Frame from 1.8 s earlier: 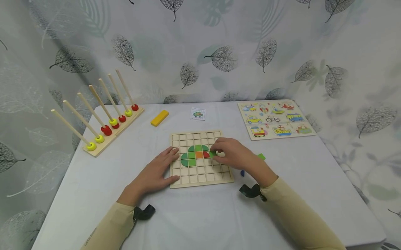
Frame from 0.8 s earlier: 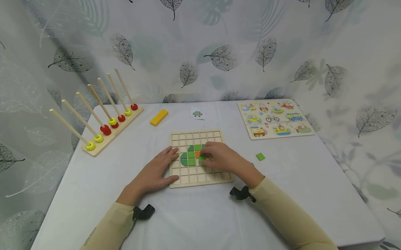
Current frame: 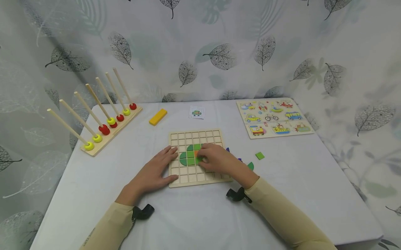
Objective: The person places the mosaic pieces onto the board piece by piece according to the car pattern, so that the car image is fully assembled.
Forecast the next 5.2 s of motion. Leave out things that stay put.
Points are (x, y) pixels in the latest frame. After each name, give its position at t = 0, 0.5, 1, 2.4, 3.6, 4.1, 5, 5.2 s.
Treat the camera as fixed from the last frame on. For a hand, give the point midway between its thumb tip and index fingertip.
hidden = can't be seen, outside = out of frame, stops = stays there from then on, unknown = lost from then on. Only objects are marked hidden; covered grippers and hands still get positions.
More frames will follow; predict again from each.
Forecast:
light green square tile: (259, 156) (259, 156) (259, 156) (259, 156) (260, 156) (256, 154) (242, 148) (237, 147)
right hand: (200, 162) (200, 162) (202, 160) (252, 147) (261, 158) (258, 155) (244, 150) (238, 150)

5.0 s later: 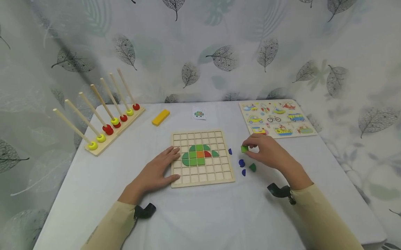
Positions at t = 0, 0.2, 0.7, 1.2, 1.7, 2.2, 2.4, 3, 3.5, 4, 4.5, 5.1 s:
light green square tile: (244, 149) (239, 148) (226, 149) (216, 154) (211, 158) stops
right hand: (246, 151) (240, 151) (227, 152) (217, 156) (211, 161) (210, 162) (210, 162) (213, 158) (235, 150) (252, 156) (255, 164) (253, 169)

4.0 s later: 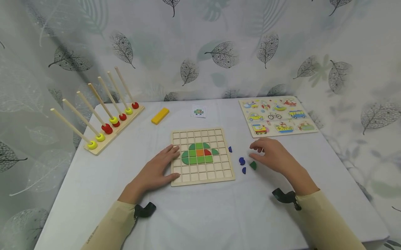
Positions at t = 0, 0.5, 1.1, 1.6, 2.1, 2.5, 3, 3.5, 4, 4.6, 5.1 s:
dark green quarter-circle tile: (253, 165) (253, 165) (252, 164) (251, 162) (243, 157) (233, 155) (225, 155) (218, 157) stops
right hand: (252, 154) (256, 163) (253, 168) (252, 166) (244, 161) (234, 159) (225, 158) (219, 160) (217, 161) (218, 161) (221, 156)

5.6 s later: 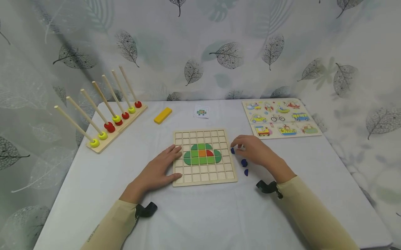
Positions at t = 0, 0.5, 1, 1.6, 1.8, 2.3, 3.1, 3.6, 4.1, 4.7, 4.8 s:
blue semicircle tile: (232, 151) (233, 152) (234, 152) (227, 151) (225, 152) (220, 153) (215, 153) stops
wooden grid mosaic board: (204, 157) (204, 157) (204, 157) (205, 156) (205, 154) (207, 150) (208, 145) stops
right hand: (235, 150) (235, 154) (237, 153) (229, 154) (227, 155) (222, 156) (217, 155) (215, 156) (216, 155) (238, 148) (241, 149)

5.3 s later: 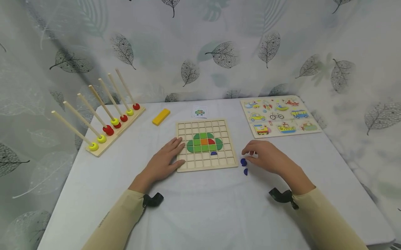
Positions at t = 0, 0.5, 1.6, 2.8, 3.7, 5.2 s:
blue semicircle tile: (244, 164) (244, 164) (244, 165) (225, 154) (214, 155) (214, 156)
right hand: (247, 159) (247, 166) (248, 169) (227, 158) (216, 158) (226, 151)

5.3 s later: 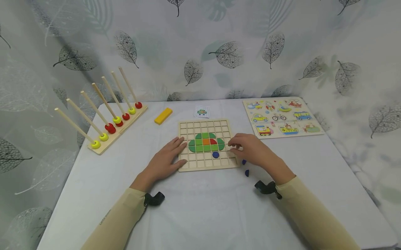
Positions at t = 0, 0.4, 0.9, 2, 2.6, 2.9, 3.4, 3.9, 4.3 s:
blue semicircle tile: (244, 162) (244, 162) (244, 162) (243, 159) (231, 154) (223, 152) (212, 152) (203, 155) (200, 156)
right hand: (231, 150) (241, 153) (248, 160) (246, 160) (233, 156) (225, 155) (213, 154) (205, 156) (202, 157)

